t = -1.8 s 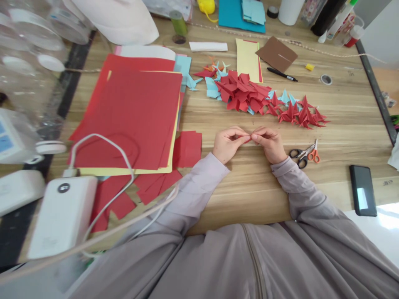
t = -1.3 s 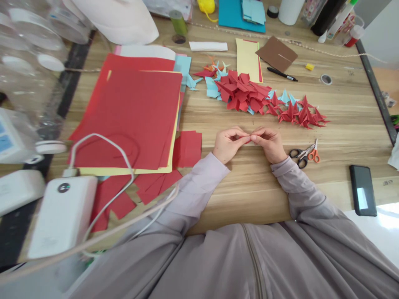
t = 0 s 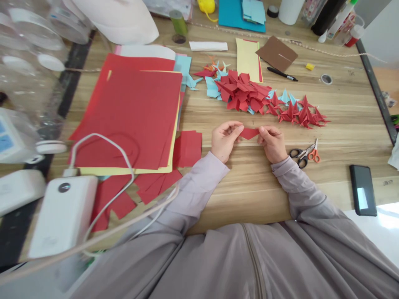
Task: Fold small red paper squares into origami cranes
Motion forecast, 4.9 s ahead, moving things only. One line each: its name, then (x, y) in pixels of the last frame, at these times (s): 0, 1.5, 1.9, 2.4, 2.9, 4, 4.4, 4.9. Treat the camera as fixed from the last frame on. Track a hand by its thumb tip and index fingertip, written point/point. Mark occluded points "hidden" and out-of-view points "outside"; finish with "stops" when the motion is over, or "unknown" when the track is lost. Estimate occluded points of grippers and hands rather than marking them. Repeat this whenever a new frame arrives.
left hand: (245, 127)/(242, 125) (248, 133)/(246, 124) (249, 139)/(250, 127) (245, 129)/(244, 124) (249, 134)/(248, 125) (247, 136)/(250, 133) (252, 137)/(246, 122) (251, 135)/(241, 130)
right hand: (260, 127)/(258, 132) (256, 132)/(255, 125) (254, 134)/(254, 126) (248, 140)/(250, 127) (255, 131)/(254, 128) (256, 130)/(255, 129) (251, 136)/(255, 126) (250, 137)/(254, 128)

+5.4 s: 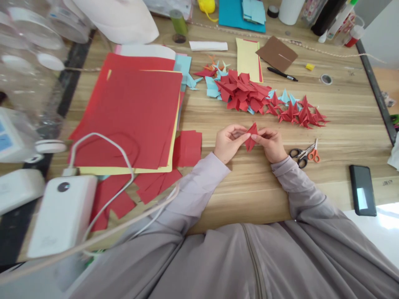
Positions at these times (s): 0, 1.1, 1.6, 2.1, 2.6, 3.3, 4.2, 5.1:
small red folded origami paper: (251, 135) (245, 144) (246, 142) (250, 139) (250, 139) (248, 143) (246, 132) (245, 129)
left hand: (253, 136)/(247, 131) (248, 130)/(247, 132) (244, 126)/(245, 126) (251, 135)/(246, 132) (250, 133)/(246, 131) (246, 127)/(243, 136) (245, 129)/(245, 123) (250, 137)/(247, 122)
right hand: (251, 137)/(254, 137) (244, 145)/(248, 145) (246, 142)/(248, 141) (251, 137)/(252, 137) (253, 135)/(253, 134) (249, 139)/(251, 138) (250, 136)/(254, 130) (252, 135)/(247, 131)

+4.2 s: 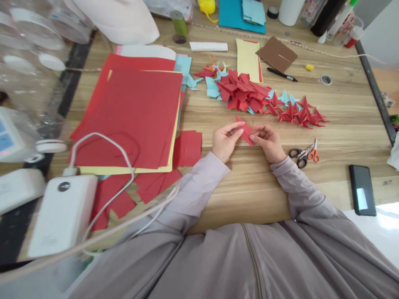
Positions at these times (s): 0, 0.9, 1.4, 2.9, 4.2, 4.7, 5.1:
left hand: (245, 130)/(244, 123) (249, 137)/(247, 122) (246, 131)/(246, 129) (250, 136)/(249, 133) (250, 136)/(248, 129) stops
right hand: (250, 136)/(254, 130) (251, 136)/(247, 131) (249, 136)/(247, 134) (250, 134)/(253, 141) stops

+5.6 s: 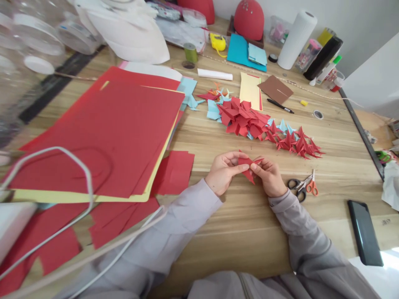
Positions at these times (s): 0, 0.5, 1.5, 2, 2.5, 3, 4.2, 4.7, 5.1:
left hand: (252, 166)/(247, 159) (251, 167)/(248, 159) (254, 168)/(248, 157) (251, 162)/(247, 153) (248, 158)/(246, 152) (248, 160)/(247, 156) (251, 161)/(246, 163) (253, 161)/(242, 162) (249, 158)/(244, 159)
right hand: (251, 164)/(251, 169) (251, 165)/(252, 170) (252, 162)/(253, 169) (252, 161)/(252, 168) (253, 161)/(252, 166) (250, 163)/(251, 160) (251, 164)/(250, 167) stops

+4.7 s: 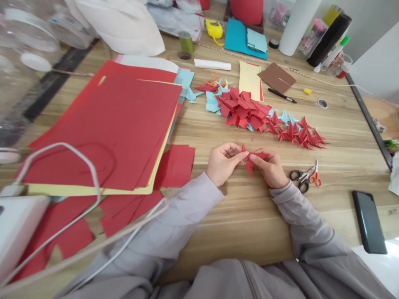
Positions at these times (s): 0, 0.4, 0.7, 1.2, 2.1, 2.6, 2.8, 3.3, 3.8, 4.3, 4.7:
left hand: (253, 153)/(242, 154) (249, 149)/(244, 151) (250, 152)/(244, 152) (251, 152)/(244, 153) (252, 152)/(245, 153) (253, 154)/(244, 152) (252, 155)/(243, 150) (251, 157)/(246, 151) (252, 162)/(249, 159) (253, 165)/(253, 157) (252, 161)/(250, 156)
right hand: (250, 156)/(249, 159) (247, 158)/(248, 160) (247, 158)/(247, 160) (246, 159)/(246, 160) (247, 159)/(248, 158) (245, 161)/(246, 161) (247, 161)/(247, 162) (250, 160)/(251, 161) (251, 164)/(251, 166) (252, 167)/(251, 168) (252, 161)/(250, 166)

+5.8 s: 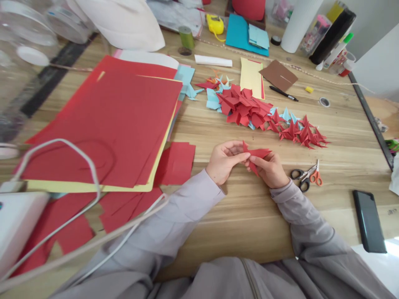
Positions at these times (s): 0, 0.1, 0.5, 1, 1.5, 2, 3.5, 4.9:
small red folded origami paper: (252, 156) (253, 156) (252, 159) (251, 160) (254, 157) (254, 149) (247, 145) (245, 143)
left hand: (254, 155)/(248, 147) (254, 155)/(249, 147) (253, 153)/(249, 152) (247, 143)/(246, 152) (250, 148)/(243, 150) (252, 152)/(245, 144) (246, 147)/(242, 133) (250, 148)/(249, 143)
right hand: (249, 157)/(246, 157) (249, 158)/(246, 158) (249, 160)/(246, 162) (247, 162)/(245, 163) (250, 156)/(249, 157) (258, 148)/(251, 155) (256, 150)/(255, 147) (253, 154)/(249, 151)

